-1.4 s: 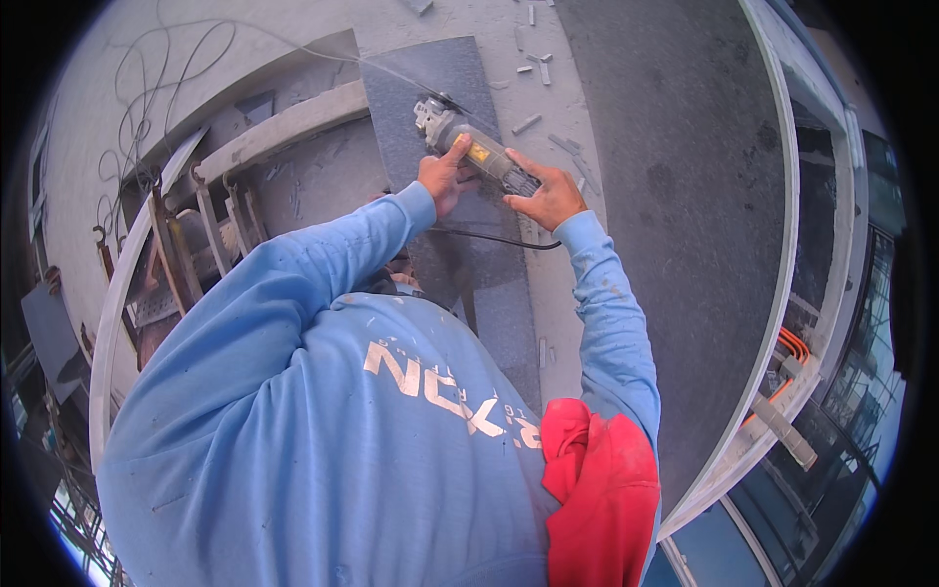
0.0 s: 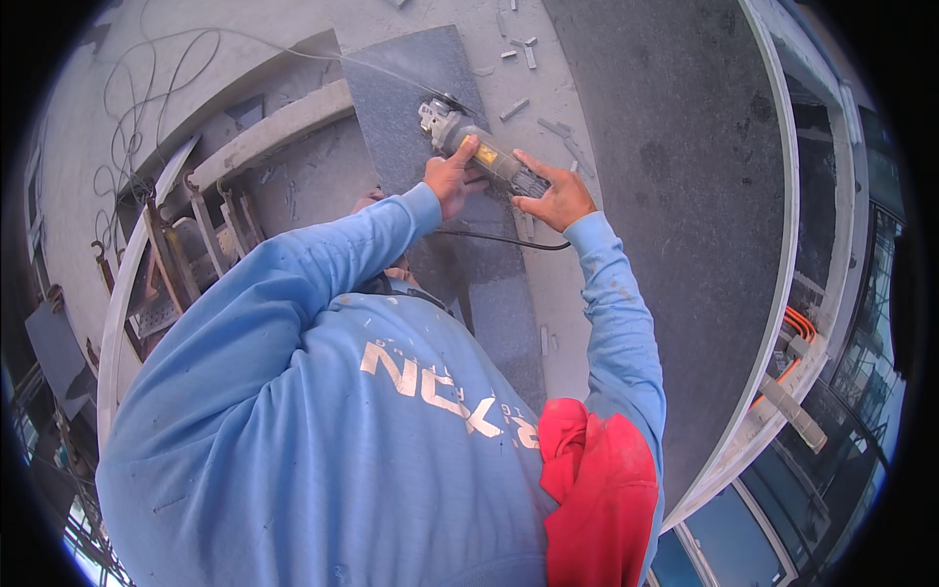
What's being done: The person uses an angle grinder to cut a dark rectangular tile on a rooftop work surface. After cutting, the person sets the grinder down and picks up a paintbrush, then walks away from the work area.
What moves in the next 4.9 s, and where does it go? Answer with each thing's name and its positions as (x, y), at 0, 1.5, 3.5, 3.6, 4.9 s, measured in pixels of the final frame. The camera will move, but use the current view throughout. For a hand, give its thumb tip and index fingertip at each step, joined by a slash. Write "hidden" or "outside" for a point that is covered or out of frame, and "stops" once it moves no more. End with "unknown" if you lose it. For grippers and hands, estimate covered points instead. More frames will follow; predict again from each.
gray corded angle grinder: (481, 150) (495, 159) (510, 177) (510, 177) (392, 102)
left hand: (474, 136)/(478, 148) (489, 144)/(492, 156) (505, 164)/(507, 172) (505, 164)/(507, 172) (382, 90)/(395, 106)
right hand: (521, 202)/(517, 151) (532, 211)/(530, 159) (547, 229)/(545, 178) (547, 229)/(545, 178) (439, 146)/(430, 98)

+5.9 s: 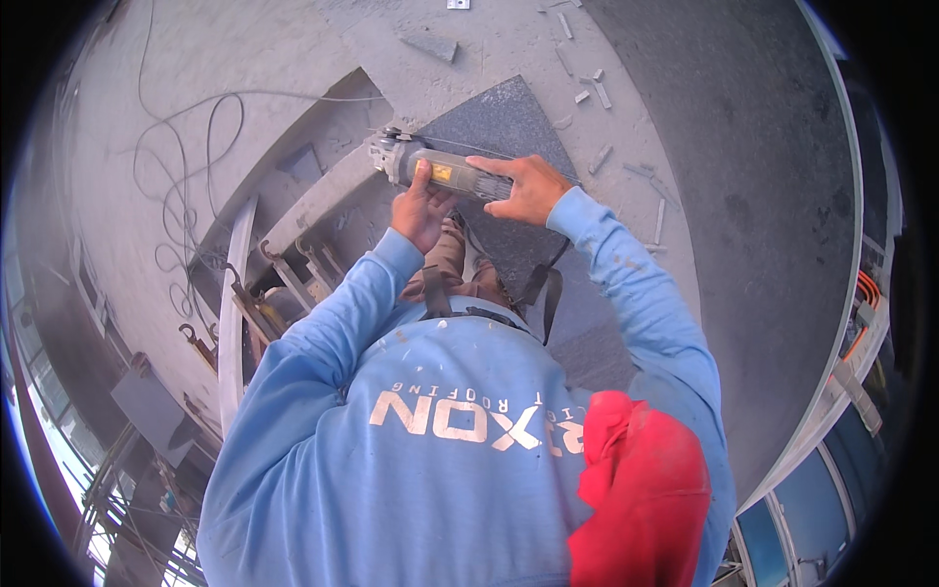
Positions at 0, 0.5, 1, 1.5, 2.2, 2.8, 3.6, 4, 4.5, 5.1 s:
gray corded angle grinder: (439, 169) (443, 175) (441, 179) (435, 178) (447, 175) (456, 176) (448, 176) (441, 174) (456, 181) (437, 175)
left hand: (420, 161)/(438, 165) (424, 168)/(445, 171) (421, 171)/(440, 174) (415, 169)/(435, 173) (427, 165)/(447, 168) (435, 165)/(453, 170) (426, 164)/(448, 169) (419, 162)/(441, 167) (433, 168)/(456, 172) (415, 162)/(438, 167)
right hand: (491, 207)/(468, 159) (498, 217)/(474, 166) (498, 222)/(474, 170) (493, 215)/(467, 165) (504, 216)/(479, 162) (512, 221)/(488, 166) (507, 220)/(481, 166) (500, 217)/(475, 164) (517, 232)/(492, 171) (497, 219)/(473, 161)

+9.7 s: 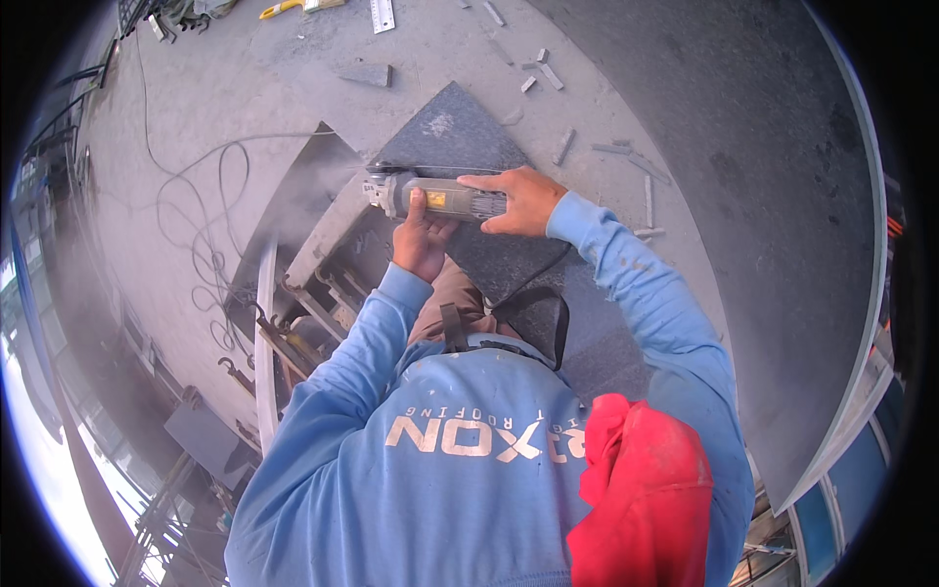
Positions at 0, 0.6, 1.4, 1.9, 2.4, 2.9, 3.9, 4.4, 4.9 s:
gray corded angle grinder: (434, 195) (455, 196) (466, 198) (445, 194) (465, 198) (454, 195) (465, 197) (449, 192) (473, 196)
left hand: (414, 190)/(435, 191) (434, 189)/(455, 192) (445, 190)/(462, 192) (425, 188)/(445, 189) (444, 190)/(464, 192) (433, 188)/(454, 189) (447, 189)/(468, 189) (429, 185)/(450, 187) (454, 188)/(474, 188)
right hand: (490, 227)/(462, 180) (510, 228)/(483, 179) (521, 229)/(493, 179) (502, 225)/(473, 179) (524, 234)/(494, 182) (512, 228)/(482, 180) (526, 233)/(496, 182) (507, 226)/(478, 176) (534, 232)/(504, 180)

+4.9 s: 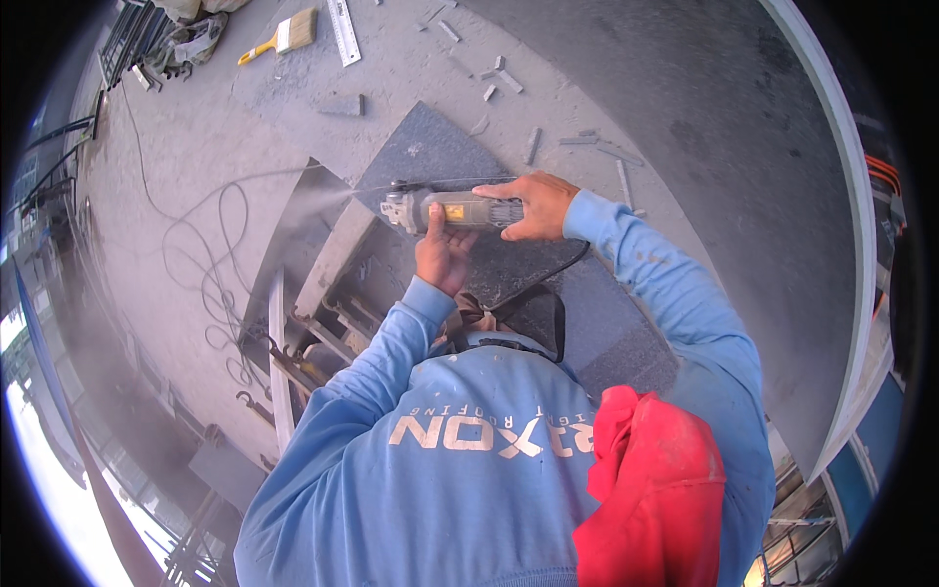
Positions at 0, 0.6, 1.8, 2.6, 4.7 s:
gray corded angle grinder: (450, 210) (437, 208) (456, 207) (459, 206) (470, 211)
left hand: (432, 204)/(453, 202) (418, 203)/(438, 203) (436, 202)/(455, 203) (439, 200)/(458, 201) (451, 205)/(468, 206)
right hand: (511, 235)/(476, 190) (495, 231)/(461, 188) (513, 231)/(480, 187) (518, 230)/(484, 185) (530, 235)/(497, 191)

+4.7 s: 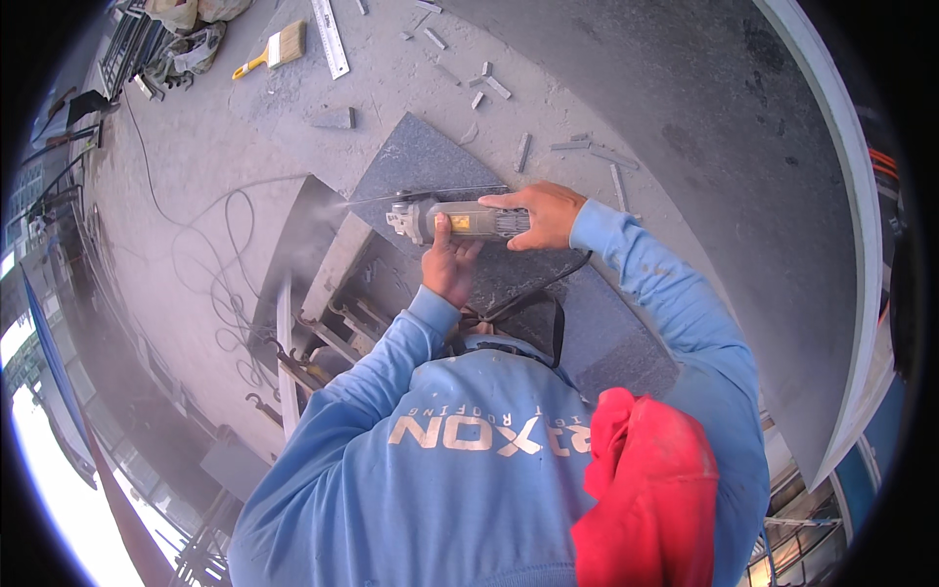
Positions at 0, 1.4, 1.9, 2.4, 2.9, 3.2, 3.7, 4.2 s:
gray corded angle grinder: (456, 220) (458, 214) (470, 215) (460, 213) (474, 213) (472, 212) (461, 212) (476, 211)
left hand: (437, 215)/(458, 214) (439, 209)/(456, 207) (450, 208)/(468, 208) (440, 209)/(459, 207) (453, 207)/(472, 207) (453, 207)/(471, 205) (441, 205)/(458, 206) (457, 205)/(474, 204)
right hand: (516, 245)/(483, 200) (518, 238)/(483, 195) (532, 241)/(497, 196) (522, 239)/(487, 195) (536, 241)/(501, 195) (535, 240)/(500, 196) (521, 235)/(487, 192) (540, 238)/(506, 194)

